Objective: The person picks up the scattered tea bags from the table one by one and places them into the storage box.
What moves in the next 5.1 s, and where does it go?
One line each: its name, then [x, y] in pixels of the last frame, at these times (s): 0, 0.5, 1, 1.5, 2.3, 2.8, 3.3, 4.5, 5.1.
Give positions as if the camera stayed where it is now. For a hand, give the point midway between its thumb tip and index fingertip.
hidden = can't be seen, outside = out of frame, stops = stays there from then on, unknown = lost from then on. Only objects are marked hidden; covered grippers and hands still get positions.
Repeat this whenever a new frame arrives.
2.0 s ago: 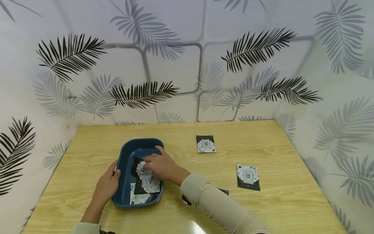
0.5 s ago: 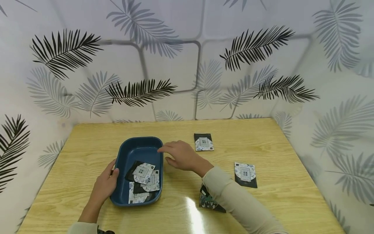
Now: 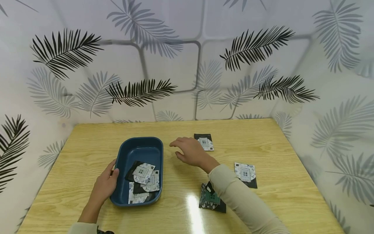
right hand: [175, 147] [182, 148] [197, 141] [202, 139] [205, 144] [205, 143] [204, 143] [204, 137] [207, 136]

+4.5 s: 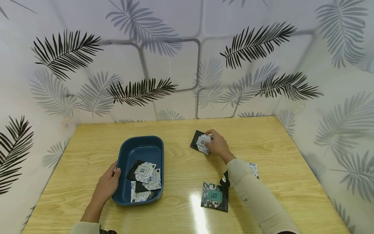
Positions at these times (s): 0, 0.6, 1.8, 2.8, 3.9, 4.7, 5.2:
black and white floral tea bag: [201, 142] [204, 140] [201, 141] [198, 139] [192, 138] [183, 137] [179, 138]
right hand: [205, 136] [208, 135] [205, 135] [202, 133] [196, 132] [187, 131] [183, 132]

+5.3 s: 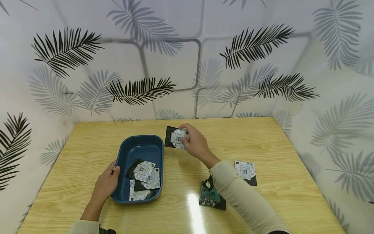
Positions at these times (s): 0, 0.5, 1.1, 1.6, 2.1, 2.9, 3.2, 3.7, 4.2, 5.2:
black and white floral tea bag: [176, 138] [172, 139] [166, 140] [159, 145] [151, 151] [146, 161] [145, 162] stops
right hand: [181, 132] [177, 133] [172, 134] [165, 138] [158, 141] [156, 153] [155, 154] [160, 150] [174, 145] [204, 142]

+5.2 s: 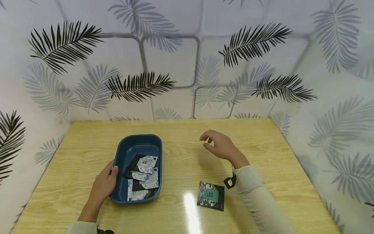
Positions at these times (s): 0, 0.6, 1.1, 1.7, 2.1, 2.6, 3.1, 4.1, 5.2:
black and white floral tea bag: [243, 172] [243, 172] [243, 172] [242, 172] [242, 172] [243, 175] [239, 171] [232, 156] [212, 154]
right hand: [202, 140] [215, 149] [228, 157] [230, 160] [233, 162] [234, 165] [232, 160] [228, 148] [216, 147]

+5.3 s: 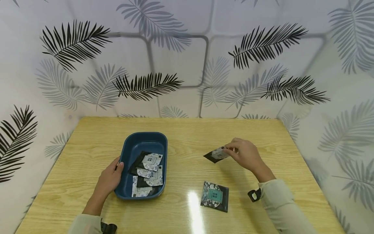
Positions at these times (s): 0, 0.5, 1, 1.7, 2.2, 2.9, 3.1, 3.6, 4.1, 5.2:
black and white floral tea bag: [217, 155] [207, 148] [192, 146] [181, 146] [171, 148] [156, 150] [154, 154] [151, 154] [151, 156] [155, 152]
right hand: [221, 148] [215, 145] [201, 144] [189, 140] [179, 141] [162, 144] [159, 148] [161, 149] [164, 147] [196, 147]

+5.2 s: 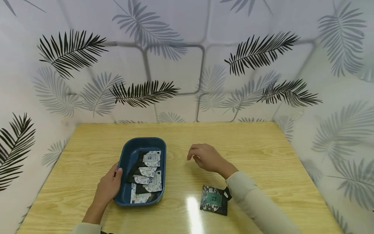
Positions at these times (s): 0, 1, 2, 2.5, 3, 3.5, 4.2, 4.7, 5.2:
black and green tea bag: [214, 200] [214, 200] [211, 201] [212, 200] [210, 197] [208, 192] [203, 179] [199, 182] [195, 177]
right hand: [191, 155] [198, 177] [202, 192] [204, 192] [204, 189] [204, 186] [207, 176] [200, 176] [198, 173]

